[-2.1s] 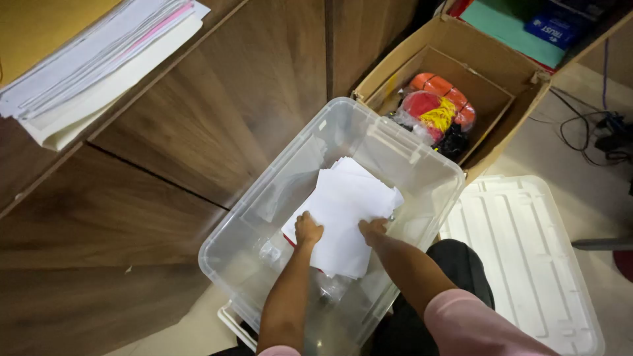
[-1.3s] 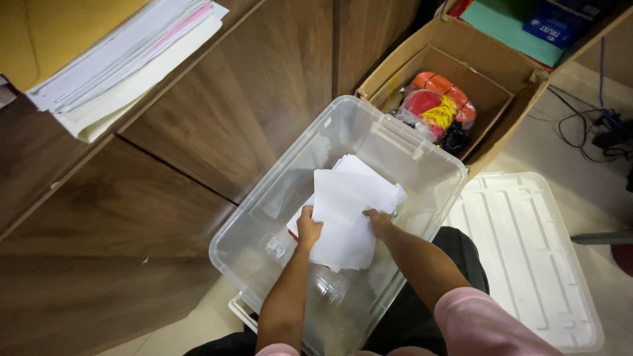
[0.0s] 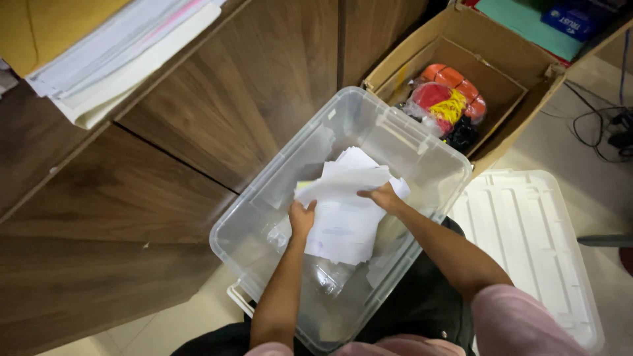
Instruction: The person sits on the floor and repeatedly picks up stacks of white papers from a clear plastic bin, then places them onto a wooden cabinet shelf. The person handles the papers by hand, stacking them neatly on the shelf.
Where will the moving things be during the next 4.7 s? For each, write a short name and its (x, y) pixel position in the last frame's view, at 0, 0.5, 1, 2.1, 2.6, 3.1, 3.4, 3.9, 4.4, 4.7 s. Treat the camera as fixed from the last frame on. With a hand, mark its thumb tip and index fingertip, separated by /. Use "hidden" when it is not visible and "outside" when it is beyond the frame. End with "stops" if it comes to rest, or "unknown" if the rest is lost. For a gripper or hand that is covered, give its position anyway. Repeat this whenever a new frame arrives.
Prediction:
stack of white papers: (342, 186) (336, 175) (270, 37) outside outside outside outside outside outside outside
left hand: (315, 200)/(307, 200) (313, 199)/(305, 199) (245, 128)/(215, 106) outside (71, 13)/outside (55, 6)/outside (61, 13)/(27, 11) (74, 25)/(43, 13) (68, 23)/(37, 12) (77, 35)/(46, 19)
right hand: (357, 193)/(362, 177) (357, 186)/(359, 176) (320, 59)/(322, 35) outside outside outside outside outside outside (250, 25)/(259, 16)

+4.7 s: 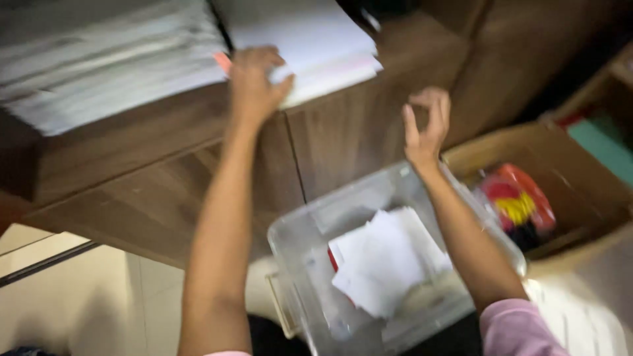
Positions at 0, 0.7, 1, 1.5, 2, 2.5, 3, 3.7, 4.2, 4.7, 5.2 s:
stack of white papers with stamp: (381, 265) (385, 261) (384, 266) (395, 265) (399, 256) (412, 246) (411, 235) (342, 64) outside outside (278, 7)
left hand: (289, 78)/(279, 64) (294, 87)/(297, 75) (349, 148)/(352, 145) (373, 264)/(361, 242) (380, 258)/(380, 255) (385, 246)/(384, 245) (386, 247)/(378, 240) (329, 98)/(280, 43) (296, 66)/(281, 32) (286, 67)/(282, 39) (278, 59)/(281, 44)
right hand: (405, 106)/(414, 102) (396, 271)/(398, 278) (394, 279)/(415, 293) (400, 280)/(418, 292) (412, 264)/(409, 253) (422, 260)/(428, 255) (416, 254)/(425, 253) (388, 76)/(405, 42) outside (322, 40)/(312, 19) (294, 12)/outside

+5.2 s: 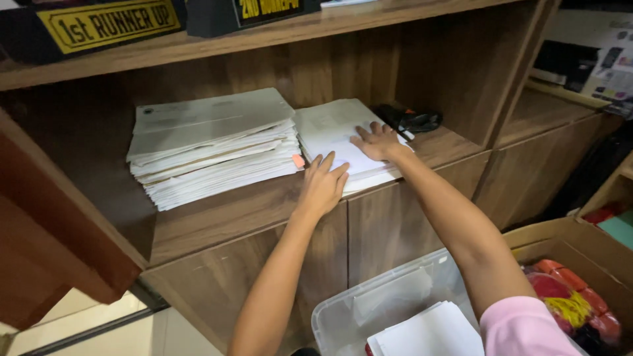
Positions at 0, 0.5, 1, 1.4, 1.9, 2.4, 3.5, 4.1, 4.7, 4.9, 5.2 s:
stack of white papers with stamp: (342, 136) (342, 138) (357, 164) stops
stack of white papers: (427, 334) (427, 334) (427, 334) (427, 334) outside outside outside (439, 326) (454, 318) (451, 353) (454, 328)
left hand: (346, 175)/(348, 164) (347, 176)/(346, 165) (345, 182)/(344, 168) (369, 196)/(362, 182) (418, 350)/(420, 343) outside/(409, 346) outside (408, 351)/(406, 330) (418, 331)/(412, 314) (418, 338)/(414, 319) (422, 336)/(415, 316)
right hand: (353, 139)/(359, 127) (344, 147)/(345, 135) (473, 231)/(468, 231) (483, 339)/(495, 350) outside outside outside (460, 354)/(467, 344) (468, 347)/(479, 345) outside/(477, 345) (476, 355)/(491, 349)

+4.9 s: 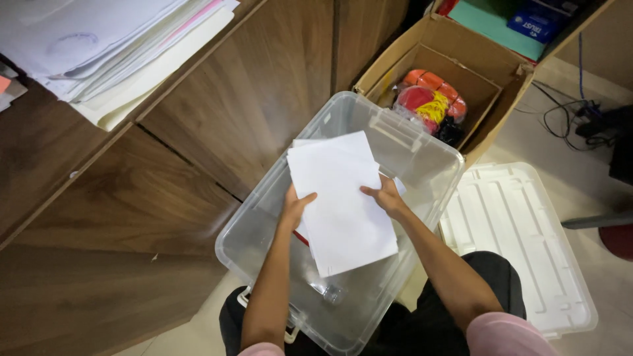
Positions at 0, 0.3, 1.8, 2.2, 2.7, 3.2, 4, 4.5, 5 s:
stack of white papers: (341, 203) (339, 179) (340, 184) (347, 141) outside outside outside outside outside
left hand: (315, 193)/(307, 178) (318, 190)/(306, 175) (315, 206)/(305, 211) (320, 184)/(317, 172) (103, 52)/outside outside (70, 16)/outside (53, 5)/(26, 19) (99, 47)/(56, 26)
right hand: (359, 188)/(364, 173) (365, 183)/(375, 171) (357, 192)/(364, 190) (370, 159)/(380, 149) outside outside outside outside outside

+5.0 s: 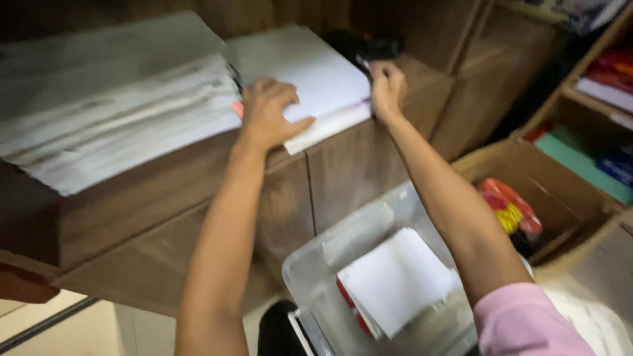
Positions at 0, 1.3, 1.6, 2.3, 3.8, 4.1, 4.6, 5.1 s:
stack of white papers: (302, 71) (280, 82) stops
stack of white papers: (398, 281) (401, 281) (407, 283) (405, 286) (407, 261) (404, 259) (401, 282) (403, 279)
left hand: (308, 120)/(294, 104) (372, 294)/(369, 277) (368, 297)/(362, 274) (366, 293)/(364, 279) (372, 273)/(371, 266) (377, 272)/(370, 267) (372, 284)/(371, 278) (375, 288)/(366, 278)
right hand: (374, 68)/(370, 70) (406, 304)/(422, 317) (409, 305)/(421, 317) (405, 311)/(421, 323) (419, 276)/(420, 269) (419, 276)/(425, 272) (411, 294)/(414, 290) (408, 295)/(420, 298)

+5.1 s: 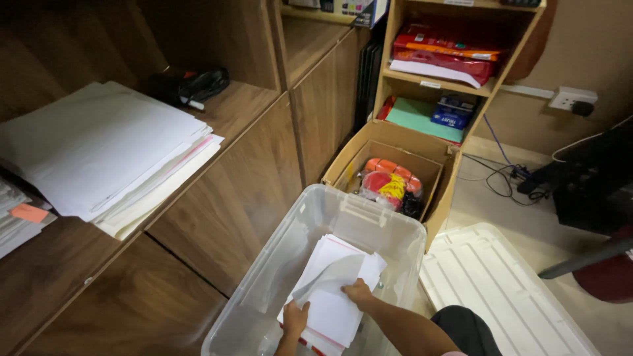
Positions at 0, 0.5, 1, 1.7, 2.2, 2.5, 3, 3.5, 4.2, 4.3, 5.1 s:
stack of white papers: (328, 279) (334, 221) (217, 142) (133, 127) (113, 124) (100, 126) (95, 130) (104, 162) stops
stack of white papers: (334, 311) (334, 311) (334, 311) (334, 311) (334, 311) (334, 311) (334, 311) (334, 311) (332, 284) (333, 286) (331, 296)
left hand: (310, 301)/(299, 296) (296, 262)/(295, 251) (163, 208)/(128, 187) (86, 198)/(40, 176) (109, 198)/(88, 182) (98, 196)/(82, 183) (101, 200)/(81, 190) (166, 239)/(164, 236) (311, 311)/(299, 293) (310, 309)/(297, 292) (306, 310)/(295, 298)
right hand: (341, 289)/(353, 285) (342, 235)/(345, 237) (258, 171)/(264, 155) (169, 114)/(169, 104) (136, 110)/(138, 87) (159, 153)/(151, 125) (162, 146)/(155, 128) (324, 221)/(328, 227) (345, 315)/(338, 285) (347, 317)/(340, 287) (351, 309)/(366, 310)

